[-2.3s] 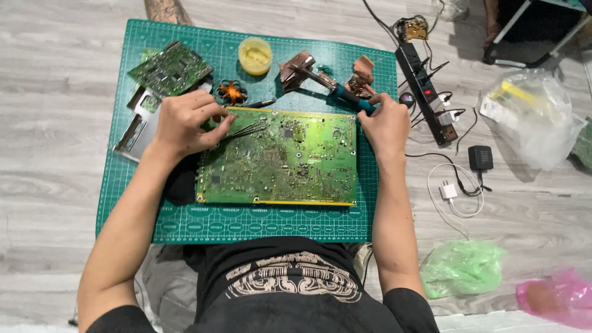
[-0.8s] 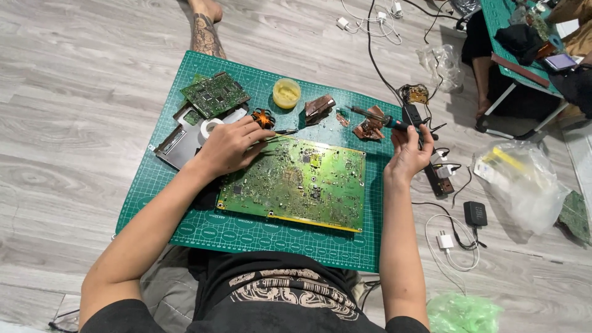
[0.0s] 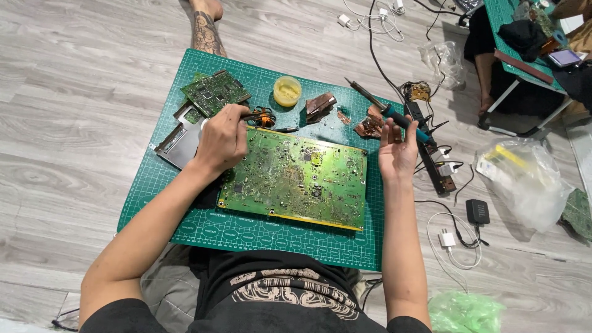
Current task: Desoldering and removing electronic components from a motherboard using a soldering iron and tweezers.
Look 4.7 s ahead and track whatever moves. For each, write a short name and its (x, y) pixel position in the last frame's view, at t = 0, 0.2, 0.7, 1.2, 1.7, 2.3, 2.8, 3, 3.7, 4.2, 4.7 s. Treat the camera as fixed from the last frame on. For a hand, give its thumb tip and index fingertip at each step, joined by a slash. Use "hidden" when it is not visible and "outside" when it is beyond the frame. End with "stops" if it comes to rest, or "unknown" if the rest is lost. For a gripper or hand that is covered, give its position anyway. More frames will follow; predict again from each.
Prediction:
teal-handled soldering iron: (388, 111) (393, 106) (393, 109) (390, 112) (386, 120) (373, 127) (373, 123) stops
left hand: (242, 118)/(249, 114) (247, 119)/(250, 112) (246, 115)/(245, 116) (250, 123)/(243, 122) (261, 127)/(246, 119) (253, 121)/(257, 116) (257, 122)/(262, 115) (260, 123)/(264, 116) stops
right hand: (419, 123)/(409, 117) (422, 124)/(412, 117) (417, 127)/(407, 119) (414, 128)/(406, 117) (412, 129)/(402, 119) (395, 129)/(384, 123) (392, 127)/(381, 121) stops

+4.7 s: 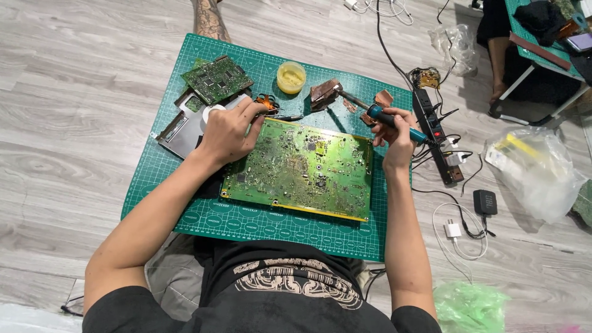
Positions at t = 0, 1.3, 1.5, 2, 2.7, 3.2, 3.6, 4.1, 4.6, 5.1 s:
left hand: (263, 116)/(267, 108) (263, 115)/(267, 107) (263, 115)/(266, 107) (262, 115)/(266, 109) (265, 117)/(268, 112) (270, 117)/(271, 113) (293, 89)/(302, 85) (313, 83)/(323, 82) (315, 82)/(326, 80) (317, 79)/(330, 78)

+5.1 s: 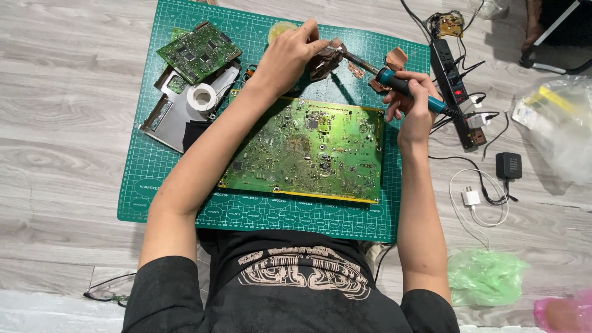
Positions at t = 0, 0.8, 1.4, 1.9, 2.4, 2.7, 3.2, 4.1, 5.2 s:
right hand: (416, 83)/(397, 76) (415, 82)/(398, 76) (417, 81)/(402, 75) (403, 89)/(398, 79) stops

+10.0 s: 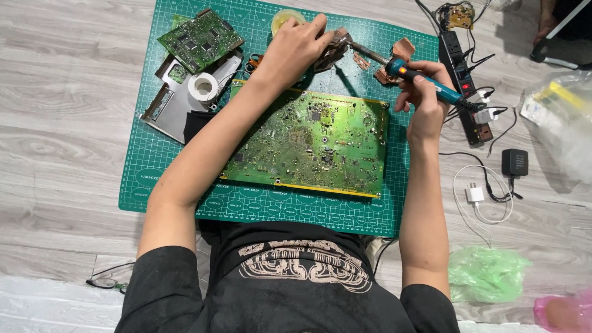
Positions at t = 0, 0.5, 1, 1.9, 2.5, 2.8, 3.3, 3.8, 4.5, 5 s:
dark metal tweezers: hidden hidden (325, 36) (321, 36) hidden hidden hidden hidden (325, 42) (310, 50)
left hand: (313, 36)/(327, 26) (309, 36)/(327, 24) (310, 32)/(317, 23) (313, 28)/(315, 27) (310, 31)/(322, 24) (309, 36)/(321, 27) (317, 39)/(321, 32) (312, 37)/(321, 29) (309, 36)/(314, 32) (308, 49)/(309, 42)

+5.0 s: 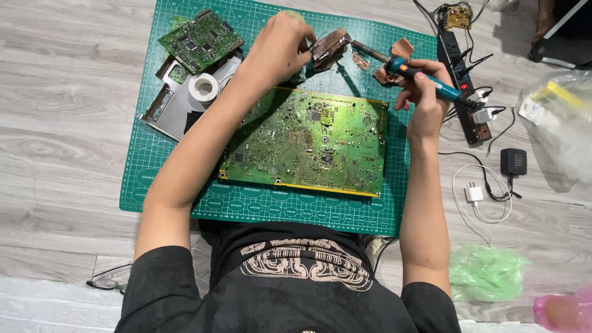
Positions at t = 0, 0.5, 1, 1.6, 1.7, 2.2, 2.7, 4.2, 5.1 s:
dark metal tweezers: (308, 50) (306, 51) (306, 51) (285, 57) stops
left hand: (307, 50)/(307, 43) (295, 53)/(302, 43) (295, 51)/(301, 46) (299, 34)/(303, 25) (317, 34)/(336, 27) outside/(465, 280) outside/(428, 281) outside/(362, 322) outside

